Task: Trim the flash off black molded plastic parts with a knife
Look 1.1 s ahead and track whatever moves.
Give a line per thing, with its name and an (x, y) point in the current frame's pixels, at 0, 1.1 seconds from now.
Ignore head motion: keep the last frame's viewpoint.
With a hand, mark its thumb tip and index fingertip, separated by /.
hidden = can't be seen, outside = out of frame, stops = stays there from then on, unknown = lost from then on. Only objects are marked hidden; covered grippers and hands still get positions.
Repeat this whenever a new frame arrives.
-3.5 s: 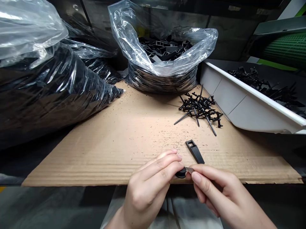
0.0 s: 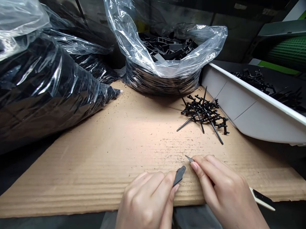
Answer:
utility knife: (225, 181) (210, 211)
left hand: (171, 186)/(179, 180) (186, 171)/(189, 165)
right hand: (196, 167)/(189, 165) (205, 220)/(192, 174)

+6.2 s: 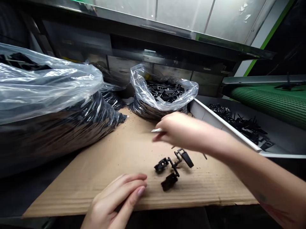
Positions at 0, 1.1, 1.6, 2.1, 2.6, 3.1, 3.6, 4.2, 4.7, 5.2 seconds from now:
utility knife: (158, 130) (215, 156) (201, 178) (190, 186) (191, 181) (208, 181) (188, 180) (189, 181) (191, 194) (189, 185)
black plastic block part: (169, 182) (171, 179) (181, 176) (182, 178) (183, 180) (187, 184) (180, 178) (180, 179) (182, 186) (181, 178)
black plastic runner: (175, 164) (188, 146) hidden hidden hidden hidden hidden hidden hidden hidden
left hand: (144, 188)/(149, 183) (169, 182)/(171, 170) (183, 183)/(187, 176) (180, 183)/(187, 177) (180, 183)/(186, 179) (186, 188)/(191, 181) (181, 185)/(186, 175) (181, 185)/(187, 176) (183, 190)/(190, 188) (186, 188)/(184, 175)
right hand: (160, 138)/(163, 142) (196, 134)/(196, 140) (205, 186)/(195, 170) (197, 191)/(188, 182) (195, 184)/(190, 191) (197, 182)/(194, 177) (196, 191)/(191, 182) (196, 192)/(190, 182) (193, 201)/(189, 212) (194, 197)/(188, 185)

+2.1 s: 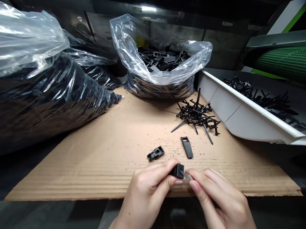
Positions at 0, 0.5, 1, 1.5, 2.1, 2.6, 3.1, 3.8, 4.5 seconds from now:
utility knife: (188, 177) (190, 173) (214, 175) (187, 171) (187, 173) (189, 188) (187, 178) (199, 176) (193, 180)
black plastic block part: (177, 171) (178, 174) (184, 180) (174, 173) (174, 173) (176, 183) (176, 172) (177, 173) (177, 182)
left hand: (176, 175)/(185, 168) (176, 175)/(184, 170) (183, 182)/(190, 173) (177, 177)/(184, 167) (177, 177)/(185, 169) (178, 184)/(188, 184) (183, 182)/(182, 165) (183, 179)/(182, 166) (165, 178)/(183, 176)
right hand: (197, 184)/(186, 172) (194, 177)/(188, 183) (197, 175)/(194, 168) (195, 184)/(190, 175) (196, 184)/(189, 175) (191, 199)/(185, 209) (192, 190)/(186, 178) (201, 185)/(191, 185) (195, 187)/(189, 191)

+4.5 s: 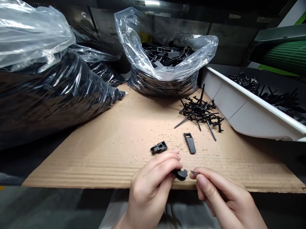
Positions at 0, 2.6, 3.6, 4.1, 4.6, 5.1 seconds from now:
utility knife: (195, 174) (193, 161) (195, 168) (197, 173) (185, 162) (185, 164)
black plastic block part: (159, 148) (175, 170) (175, 167) (170, 157) (172, 163) (172, 164)
left hand: (168, 171)/(186, 169) (178, 176)/(183, 169) (174, 171)/(183, 161) (171, 165)/(171, 164) (174, 168)/(182, 162) (175, 169)/(184, 163)
right hand: (197, 181)/(192, 183) (194, 176)/(187, 164) unknown

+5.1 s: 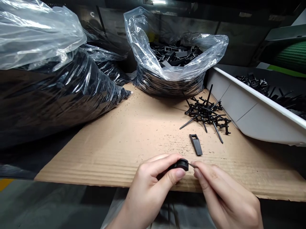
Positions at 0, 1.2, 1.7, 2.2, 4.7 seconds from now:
utility knife: (192, 165) (195, 174) (197, 179) (204, 175) (233, 183)
black plastic block part: (180, 165) (184, 175) (186, 181) (183, 170) hidden
left hand: (183, 170)/(192, 165) (173, 174)/(191, 175) (183, 179)/(197, 181) (188, 180)/(192, 172) (143, 162)/(144, 159)
right hand: (201, 178)/(194, 168) (198, 182)/(191, 189) (195, 181)/(198, 201) (205, 186)/(198, 182) (198, 148)/(201, 154)

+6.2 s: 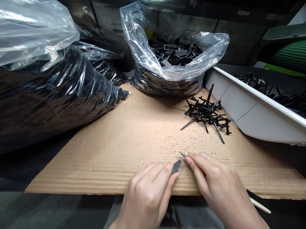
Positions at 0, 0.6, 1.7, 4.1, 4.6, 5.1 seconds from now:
utility knife: (222, 182) (209, 174) (191, 174) hidden outside (242, 121)
flat black plastic lever: (175, 168) (182, 175) (180, 172) hidden hidden hidden
black runner with molded parts: hidden hidden hidden outside outside (193, 136)
left hand: (173, 175)/(177, 174) (177, 181)/(184, 178) (177, 179)/(181, 174) unknown
right hand: (191, 161)/(189, 171) (192, 170)/(186, 168) (199, 179)/(199, 192) unknown

